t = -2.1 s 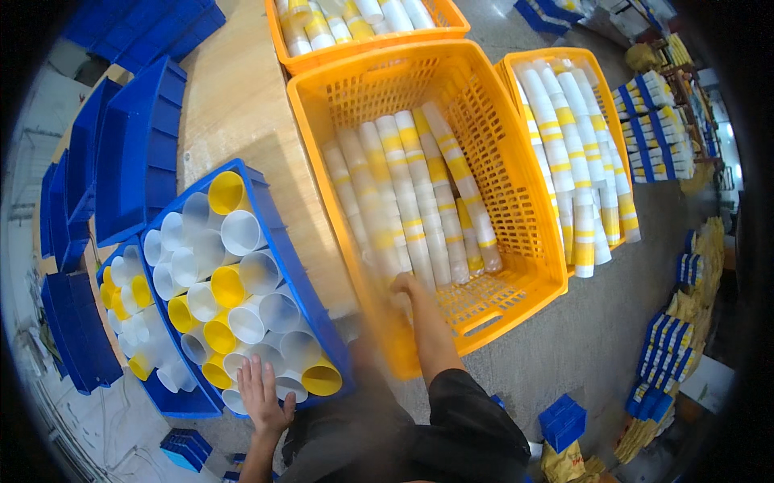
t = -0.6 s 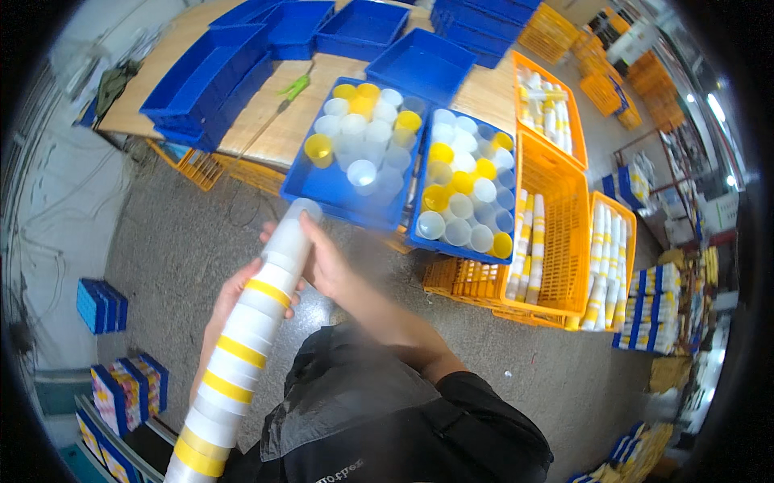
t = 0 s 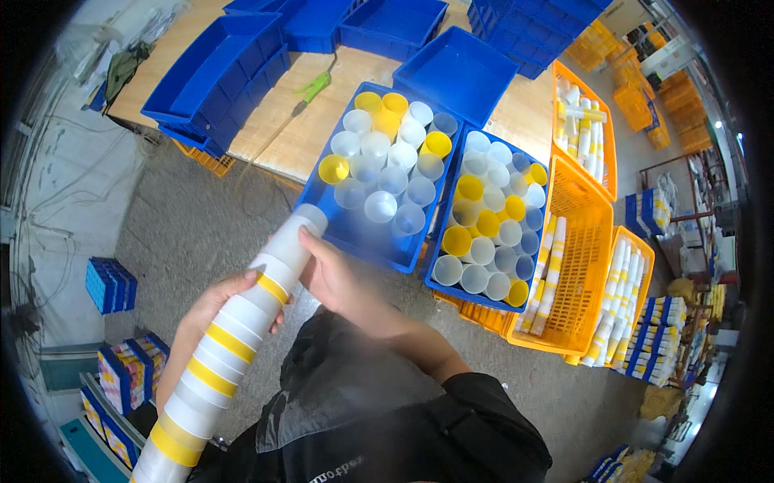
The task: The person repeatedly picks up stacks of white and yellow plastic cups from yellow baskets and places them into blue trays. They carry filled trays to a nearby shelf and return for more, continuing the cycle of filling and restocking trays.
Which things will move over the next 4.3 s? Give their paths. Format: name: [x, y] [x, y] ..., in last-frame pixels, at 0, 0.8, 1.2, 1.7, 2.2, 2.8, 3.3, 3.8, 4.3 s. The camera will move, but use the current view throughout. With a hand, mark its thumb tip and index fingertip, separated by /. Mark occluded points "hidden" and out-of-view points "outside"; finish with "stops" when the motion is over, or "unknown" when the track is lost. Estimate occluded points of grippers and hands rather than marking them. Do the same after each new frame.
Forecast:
long stack of white and yellow cups: [227, 345] [189, 268] [190, 257] [172, 244] [157, 246] [312, 168] [464, 101] [443, 81] [443, 81]
blue tray of empty cups: [381, 176] [381, 176] [381, 176] [381, 176] [381, 176] [381, 176] [371, 172] [305, 236] [260, 401]
green air blow gun: [314, 87] [314, 87] [314, 87] [314, 87] [314, 87] [314, 87] [314, 87] [314, 87] [279, 138]
yellow plastic cup: hidden [300, 224] [335, 225] [353, 226] [372, 228] [372, 228] [372, 228] hidden hidden
white plastic cup: hidden hidden hidden [278, 204] [332, 190] [311, 215] [311, 215] hidden hidden
left hand: [251, 263]/[283, 284] [269, 234]/[274, 225] [312, 237]/[307, 216] [254, 219]/[274, 182] [216, 226]/[254, 199] [265, 91]/[274, 99] [337, 224]/[333, 232] [251, 298]/[251, 297] [277, 437]/[284, 444]
right hand: [309, 230]/[283, 235] [391, 242]/[439, 217] [322, 255]/[334, 216] [340, 219]/[373, 193] [315, 201]/[331, 161] [341, 189]/[324, 177] [421, 116]/[444, 87] [319, 105]/[326, 98] [276, 139]/[270, 147]

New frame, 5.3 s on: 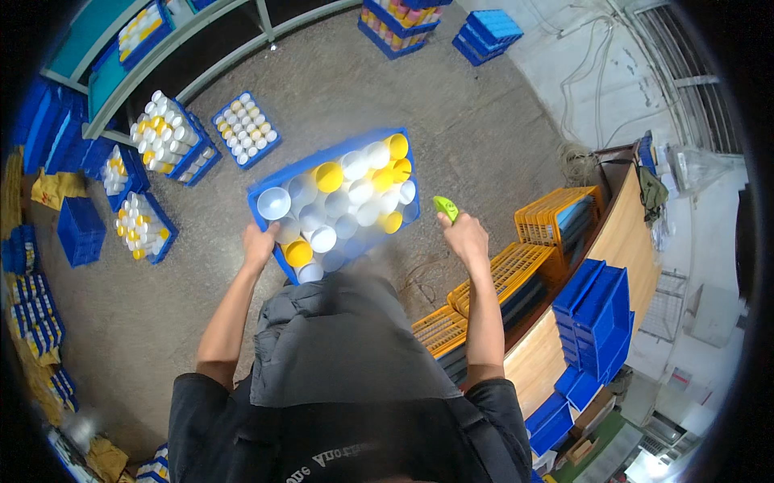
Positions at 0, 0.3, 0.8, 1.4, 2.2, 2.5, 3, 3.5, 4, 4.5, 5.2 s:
blue tray of empty cups: [336, 205] [357, 200] [361, 205] [332, 211] [242, 192] [230, 179] [221, 120] [220, 70] [178, 67] [109, 105] [101, 69]
green air blow gun: [447, 210] [462, 181] [415, 198] [384, 248] [358, 163] [322, 157] [314, 125] [277, 46] [218, 16] [178, 31] [206, 3]
left hand: [276, 223]/[270, 222] [291, 222]/[280, 223] [312, 214]/[278, 202] [284, 220]/[257, 221] [208, 237]/[209, 239] [200, 222]/[201, 223] [190, 161]/[191, 167] [196, 99]/[182, 113] [153, 98]/[155, 107] [97, 161]/[101, 163] [126, 101]/[134, 101]
right hand: [438, 215]/[453, 222] [456, 189]/[469, 194] [407, 207]/[419, 201] [387, 254]/[404, 248] [358, 170]/[381, 173] [323, 166]/[350, 171] [315, 133]/[344, 135] [277, 54]/[303, 56] [220, 20]/[241, 13] [178, 36]/[195, 28] [205, 10]/[219, 9]

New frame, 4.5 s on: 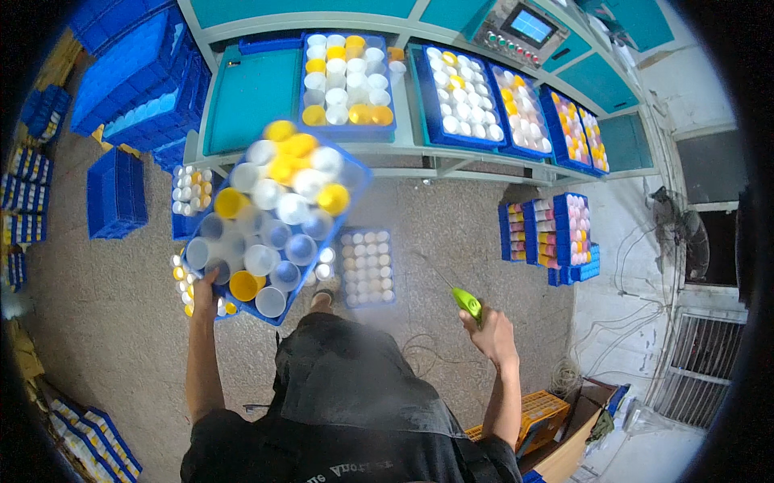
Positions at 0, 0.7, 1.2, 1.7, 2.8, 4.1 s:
blue tray of empty cups: [273, 220] [251, 75] stops
green air blow gun: [468, 304] [489, 241] [497, 74] [495, 69] [535, 430] hidden
left hand: [216, 268]/[214, 259] [270, 166]/[280, 171] [318, 342]/[321, 347] [385, 236]/[376, 232] [440, 337]/[433, 339] [424, 221]/[421, 227]
right hand: [464, 313]/[479, 310] [483, 246]/[489, 252] [490, 76]/[495, 85] [490, 71]/[494, 79] [523, 446]/[521, 446] [538, 149]/[536, 148]

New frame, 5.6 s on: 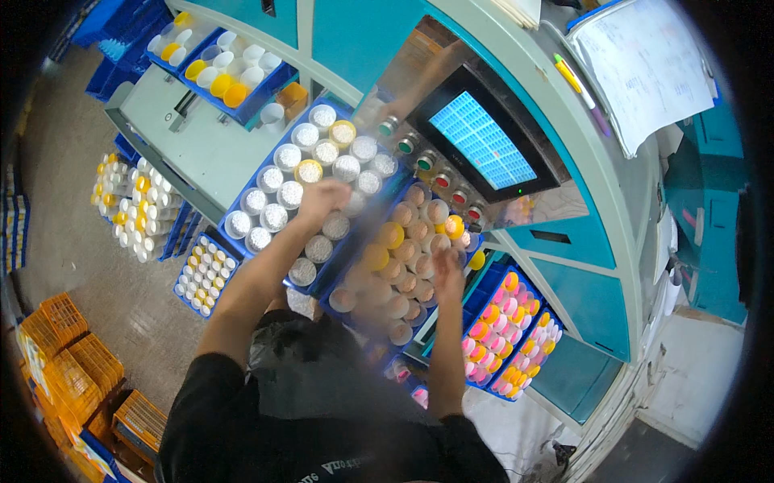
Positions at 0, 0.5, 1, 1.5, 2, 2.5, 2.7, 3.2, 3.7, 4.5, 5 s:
bunch of clear cups of white beads: [287, 229] [287, 229] [283, 228] [307, 225] [247, 310] [199, 310] [192, 297] [195, 292] [220, 296] stops
left hand: [343, 192]/[346, 191] [397, 182]/[394, 180] [276, 227]/[296, 200] [298, 219]/[304, 206] [239, 326]/[236, 308] [189, 315]/[194, 303] [183, 300]/[189, 291] [186, 293]/[193, 280] [178, 288]/[179, 275] [201, 277]/[201, 275] [269, 191]/[274, 174]
right hand: [452, 254]/[448, 247] [404, 311]/[402, 303] [300, 249]/[322, 215] [321, 245]/[338, 215] [272, 352]/[267, 325] [207, 325]/[208, 306] [198, 313]/[200, 295] [200, 310]/[204, 295] [226, 296]/[237, 293] [264, 299]/[272, 303] [299, 257]/[308, 247]

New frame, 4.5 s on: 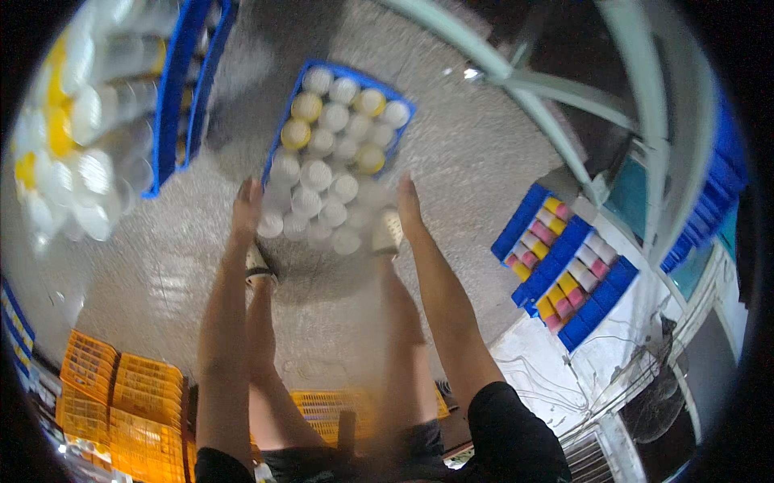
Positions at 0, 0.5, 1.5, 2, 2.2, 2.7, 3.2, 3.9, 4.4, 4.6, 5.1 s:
bunch of clear and yellow cups of white beads: hidden hidden hidden [444, 178] [368, 122] [347, 124] [353, 126] stops
blue tray of cups with pale pink beads: hidden hidden hidden hidden hidden hidden hidden [685, 271] [513, 300] [467, 241] [473, 195]

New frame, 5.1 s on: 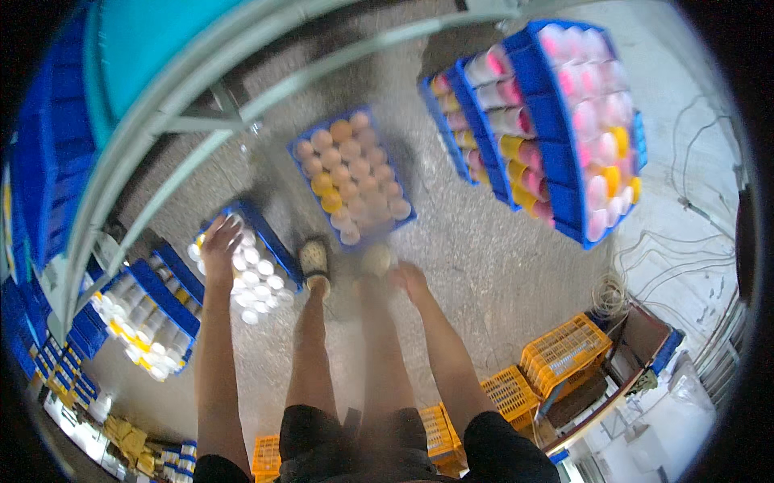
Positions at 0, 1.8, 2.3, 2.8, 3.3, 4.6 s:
blue plastic tray: [51, 157] outside outside outside stops
left hand: [225, 228]/[224, 216] outside/[472, 476] outside outside outside outside
right hand: [392, 268]/[394, 262] outside outside outside outside outside

